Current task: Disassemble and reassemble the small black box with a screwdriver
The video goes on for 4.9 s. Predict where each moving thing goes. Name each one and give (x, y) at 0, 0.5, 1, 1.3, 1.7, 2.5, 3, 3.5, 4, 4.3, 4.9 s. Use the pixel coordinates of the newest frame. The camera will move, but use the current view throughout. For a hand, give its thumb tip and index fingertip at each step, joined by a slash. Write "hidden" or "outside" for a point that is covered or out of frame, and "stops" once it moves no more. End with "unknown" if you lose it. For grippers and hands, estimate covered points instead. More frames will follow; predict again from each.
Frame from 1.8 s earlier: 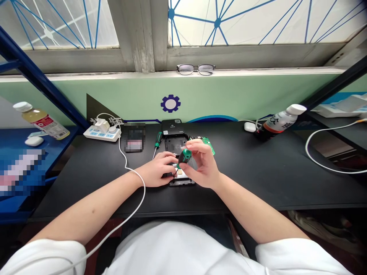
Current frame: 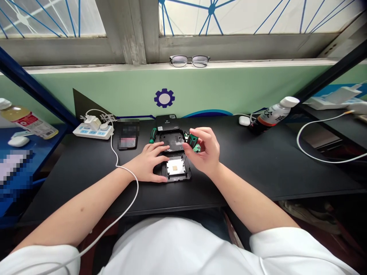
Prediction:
green and black screwdriver: (191, 143) (190, 144) (188, 146) (187, 146) (185, 149) (187, 148) (188, 146) (188, 145) (190, 144) (190, 146) (189, 143)
green and black screwdriver: (153, 137) (153, 137) (153, 137) (153, 137) (153, 137) (148, 136) (149, 136) (143, 132) (139, 136) stops
left hand: (165, 181)/(169, 162) (164, 174)/(167, 160) (164, 169)/(166, 159) (163, 163)/(165, 158) (161, 159)/(164, 151) (148, 144)/(149, 143) (148, 145)/(151, 143) (150, 147)/(154, 142) (160, 158)/(167, 154) (166, 163)/(173, 162) (163, 159)/(169, 158)
right hand: (184, 145)/(188, 132) (184, 146)/(186, 134) (181, 148)/(184, 136) (185, 148)/(182, 140) (193, 141)/(183, 143) (199, 140)/(187, 141) (196, 141)/(187, 139) (182, 151)/(192, 139) (201, 135)/(192, 135) (181, 154)/(189, 139) (188, 143)/(187, 135)

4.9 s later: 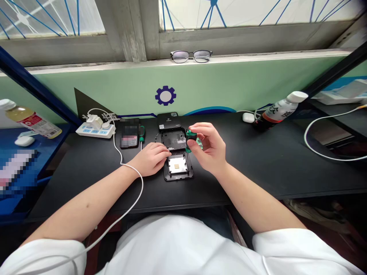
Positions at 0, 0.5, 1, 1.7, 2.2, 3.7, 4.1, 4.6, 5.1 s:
green and black screwdriver: (190, 141) (184, 139) (190, 134) (214, 143) (205, 139) stops
silver metal plate with yellow pad: (178, 166) (178, 166) (178, 166) (178, 166) (176, 166) (196, 158) (196, 158) hidden hidden
green circuit board: (198, 142) (198, 142) (198, 142) (198, 142) (198, 142) (196, 137) (182, 131) (170, 142) (170, 142)
left hand: (164, 157)/(171, 157) (168, 157)/(168, 158) (152, 141)/(157, 132) (166, 164)/(171, 151) (166, 165)/(170, 153) (162, 153)/(165, 145) (162, 153)/(164, 147) (163, 154)/(161, 148) (163, 154)/(161, 150)
right hand: (189, 141)/(189, 133) (192, 137)/(198, 129) (196, 132)/(200, 123) (205, 130)/(206, 123) (178, 176)/(169, 164) (200, 145)/(201, 149) (192, 135)/(191, 138) (174, 149)/(173, 150) (173, 150)/(172, 152)

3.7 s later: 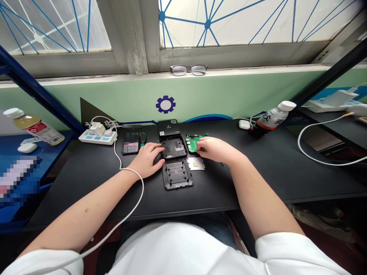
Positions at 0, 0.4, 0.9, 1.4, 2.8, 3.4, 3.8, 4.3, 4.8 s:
silver metal plate with yellow pad: (196, 163) (196, 163) hidden hidden (197, 163) (177, 176) stops
green circuit board: (196, 144) (182, 138) (171, 149) stops
left hand: (162, 159)/(165, 151) (162, 159)/(164, 153) (164, 160)/(162, 154) (163, 160)/(162, 156) (166, 175)/(169, 162) (167, 176)/(170, 162) (166, 177)/(170, 162) (166, 178)/(170, 162) (151, 149)/(154, 148)
right hand: (200, 152)/(201, 155) (191, 142)/(190, 144) (174, 155)/(174, 156) (173, 156)/(173, 158) (204, 171)/(197, 161) (180, 185)/(183, 178) (180, 186)/(183, 178) (180, 183)/(182, 175) (195, 142)/(196, 137)

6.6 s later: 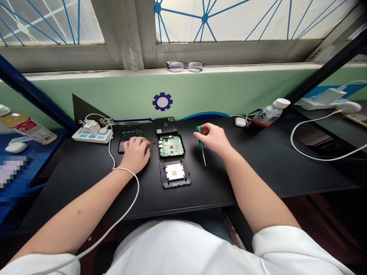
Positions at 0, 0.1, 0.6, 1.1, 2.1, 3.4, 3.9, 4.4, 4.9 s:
green and black screwdriver: (201, 141) (198, 138) (171, 144) (177, 138) (179, 137) (163, 152) (166, 152) (168, 153) (174, 150)
left hand: (147, 148)/(150, 146) (147, 149)/(149, 146) (149, 151)/(152, 146) (153, 151)/(155, 147) (154, 149)/(155, 150) (166, 167)/(168, 170) (166, 166)/(168, 169) (164, 166)/(167, 168) (158, 157)/(161, 159)
right hand: (194, 134)/(198, 132) (192, 129)/(196, 129) (175, 147)/(180, 141) (183, 138)/(187, 134) (186, 136)/(190, 132) (167, 155)/(156, 144) (169, 155)/(162, 141) (176, 151)/(164, 141) (170, 156)/(180, 147)

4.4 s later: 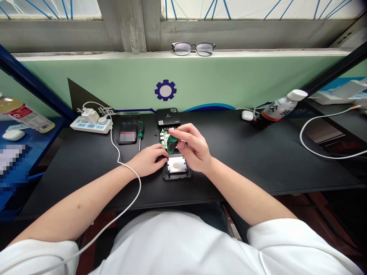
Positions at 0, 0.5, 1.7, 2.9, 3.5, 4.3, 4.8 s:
green and black screwdriver: (171, 145) (179, 143) (175, 144) (174, 143) (171, 140) (175, 142) (181, 140)
left hand: (165, 158)/(168, 161) (159, 149)/(162, 152) (153, 139)/(159, 136) (163, 147)/(165, 148) (165, 156)/(161, 157) (166, 158)/(164, 159) (167, 161)/(162, 159)
right hand: (179, 143)/(167, 132) (173, 149)/(184, 139) (186, 140)/(173, 132) (180, 140)/(174, 133) (170, 147)/(169, 131) (168, 149)/(174, 137) (175, 144)/(186, 133)

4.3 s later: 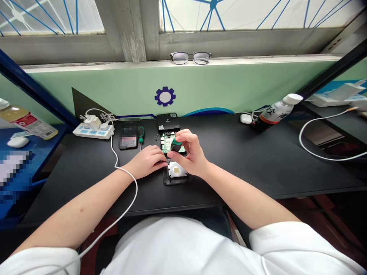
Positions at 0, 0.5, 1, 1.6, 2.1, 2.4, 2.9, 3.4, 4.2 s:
green and black screwdriver: (175, 147) (182, 145) (180, 146) (171, 159) (174, 161) stops
left hand: (167, 163)/(165, 163) (168, 165)/(163, 164) (169, 166)/(165, 166) (172, 172)/(174, 175) (170, 174)/(172, 176) (169, 173)/(172, 174) (168, 171)/(169, 167) (166, 164)/(169, 163) (161, 157)/(165, 157)
right hand: (169, 154)/(174, 142) (176, 149)/(185, 138) (176, 153)/(185, 139) (171, 166)/(169, 155) (176, 165)/(172, 158) (172, 174)/(173, 160) (181, 161)/(172, 156) (180, 169)/(177, 160) (179, 168)/(177, 159)

